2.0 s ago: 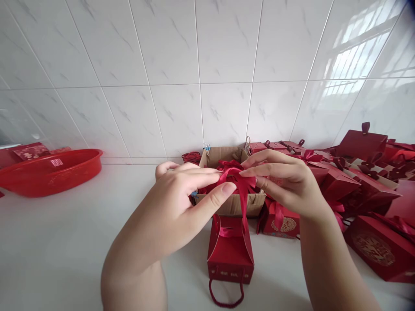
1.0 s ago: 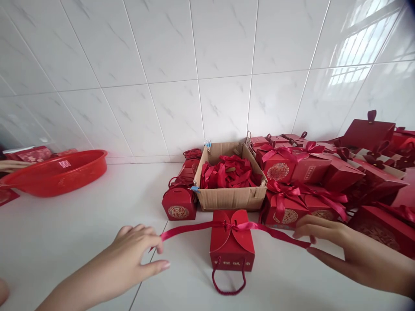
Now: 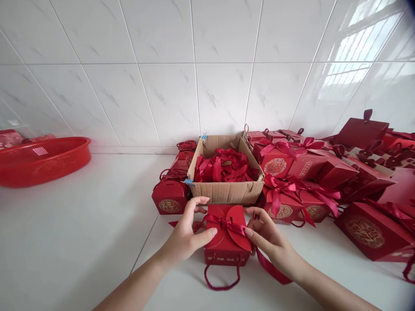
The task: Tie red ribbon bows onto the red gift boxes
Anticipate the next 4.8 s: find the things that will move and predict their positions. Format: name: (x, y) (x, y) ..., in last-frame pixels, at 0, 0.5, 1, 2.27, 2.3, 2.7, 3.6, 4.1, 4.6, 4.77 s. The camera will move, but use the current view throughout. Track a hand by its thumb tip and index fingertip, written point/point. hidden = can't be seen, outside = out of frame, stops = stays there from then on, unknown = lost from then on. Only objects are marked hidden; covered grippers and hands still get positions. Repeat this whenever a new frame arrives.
red gift box with cord handles: (227, 236) (227, 236) (228, 236) (253, 250) (254, 250) (255, 255) (248, 247) (249, 259) stops
red satin ribbon: (227, 224) (227, 225) (228, 225) (264, 216) (264, 216) (264, 229) (253, 225) (253, 229) (249, 221) (248, 223)
left hand: (214, 227)/(208, 203) (216, 224)/(210, 231) (214, 220)/(194, 227) (255, 219)/(249, 205) (260, 217)/(252, 205) (267, 211)/(262, 216) (232, 226)/(210, 237) (249, 213)/(258, 228) (247, 221)/(244, 223) (243, 224)/(243, 228)
right hand: (247, 227)/(243, 216) (248, 227)/(267, 242) (251, 226)/(264, 238) (268, 224)/(258, 210) (268, 226)/(258, 211) (260, 226)/(259, 229) (256, 223)/(255, 232) (247, 231)/(246, 243) (248, 230)/(247, 233) (251, 229)/(258, 222)

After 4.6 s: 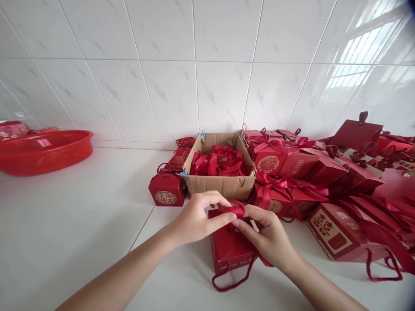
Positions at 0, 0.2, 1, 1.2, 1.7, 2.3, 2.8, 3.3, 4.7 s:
red gift box with cord handles: (232, 243) (231, 244) (232, 246) (230, 247) (232, 245) (227, 261) (225, 262) (222, 261) (223, 255)
red satin ribbon: (236, 212) (235, 214) (233, 223) (235, 227) (236, 224) (231, 233) (229, 236) (222, 248) (231, 241)
left hand: (234, 211)/(231, 213) (230, 214)/(230, 218) (224, 215)/(232, 224) (227, 215)/(231, 215) (229, 226)/(231, 225) (221, 236)/(224, 239) (218, 236)/(223, 239) (213, 238)/(221, 241) (221, 229)/(210, 234)
right hand: (234, 220)/(234, 223) (237, 219)/(245, 213) (236, 223)/(235, 230) (234, 221)/(235, 238) (244, 210)/(238, 225) (241, 231)/(237, 221) (242, 232)/(228, 216) (250, 235)/(217, 247) (252, 253)/(219, 257)

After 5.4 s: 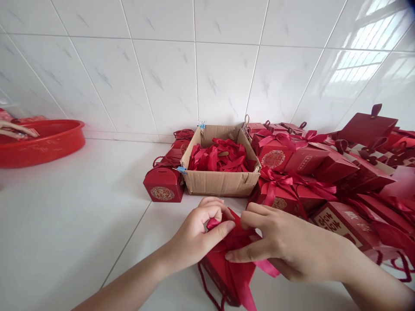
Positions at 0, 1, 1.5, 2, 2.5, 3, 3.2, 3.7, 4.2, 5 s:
red satin ribbon: (235, 242) (240, 243) (239, 243) (236, 242) (232, 241) (224, 244) (224, 244) (224, 244) (228, 242) (233, 236)
left hand: (231, 222)/(211, 229) (237, 244)/(204, 233) (238, 235)/(204, 230) (235, 238)/(204, 233) (229, 224)/(208, 235) (226, 222)/(207, 233) (225, 219)/(208, 231) (221, 213)/(206, 227) (214, 200)/(202, 228) (205, 187)/(217, 207)
right hand: (258, 260)/(226, 263) (261, 230)/(249, 229) (249, 235)/(256, 234) (250, 225)/(264, 227) (247, 225)/(246, 221) (231, 244)/(232, 247) (232, 245)/(235, 248) (231, 236)/(233, 239) (252, 231)/(262, 233) (252, 252)/(229, 216)

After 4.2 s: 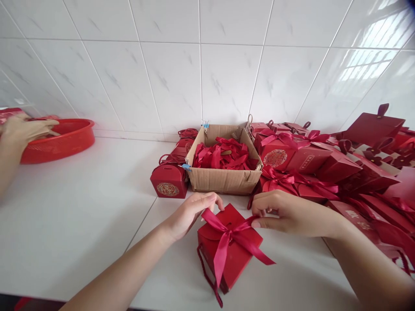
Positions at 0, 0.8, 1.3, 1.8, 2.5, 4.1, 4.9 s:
red gift box with cord handles: (229, 248) (232, 244) (246, 251) (328, 173) (321, 177) (342, 167) (342, 167)
red satin ribbon: (229, 233) (234, 228) (248, 236) (334, 153) (327, 155) (332, 155) (332, 155)
left hand: (217, 196)/(206, 221) (208, 183)/(219, 203) (212, 189)/(218, 199) (215, 189)/(221, 200) (216, 189)/(221, 200) (220, 191)/(222, 204) (239, 219)/(239, 210)
right hand: (252, 224)/(261, 227) (251, 243)/(230, 210) (271, 288)/(226, 211) (334, 177)/(333, 138) (314, 174)/(312, 153) (302, 200)/(298, 199) (380, 210)/(373, 198)

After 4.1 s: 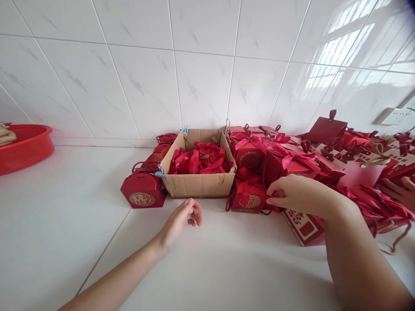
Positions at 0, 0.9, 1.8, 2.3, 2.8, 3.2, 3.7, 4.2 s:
red gift box with double-happiness panel: (308, 223) (308, 223) (346, 227) (261, 166) (254, 174) (255, 172) stops
left hand: (195, 198)/(198, 211) (216, 224)/(216, 215) (246, 203)/(249, 188) (242, 211)/(239, 191) (244, 214)/(245, 200) (237, 213)/(249, 205) (238, 210)/(247, 197) (239, 208)/(246, 195)
right hand: (271, 199)/(269, 199) (324, 202)/(321, 193) (335, 250)/outside (255, 180)/(291, 161) (245, 183)/(276, 164) (265, 183)/(312, 174) (272, 186)/(294, 171) (278, 183)/(303, 172)

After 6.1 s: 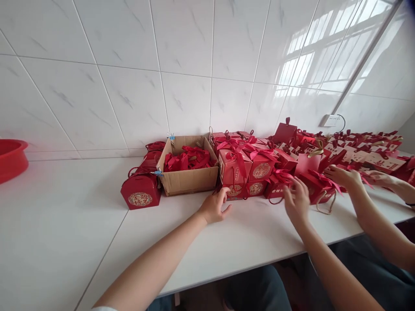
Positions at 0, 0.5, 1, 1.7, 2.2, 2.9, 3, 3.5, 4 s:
red gift box with gold handles: (318, 187) (314, 185) (293, 167) (285, 164) (285, 166) (283, 167) (282, 167) (281, 170) (281, 170)
left hand: (230, 206)/(231, 191) (229, 205)/(231, 193) (230, 204)/(231, 192) (230, 203)/(231, 192) (230, 203)/(233, 201) (230, 204)/(231, 206) (230, 204)/(231, 206) (229, 214)/(232, 211) (122, 182)/(116, 179)
right hand: (284, 186)/(288, 177) (305, 186)/(323, 182) (279, 165)/(299, 157) (277, 168)/(294, 157) (293, 174)/(286, 180) (289, 173)/(284, 182) (287, 174)/(285, 183) (258, 188)/(260, 191) (183, 223)/(179, 222)

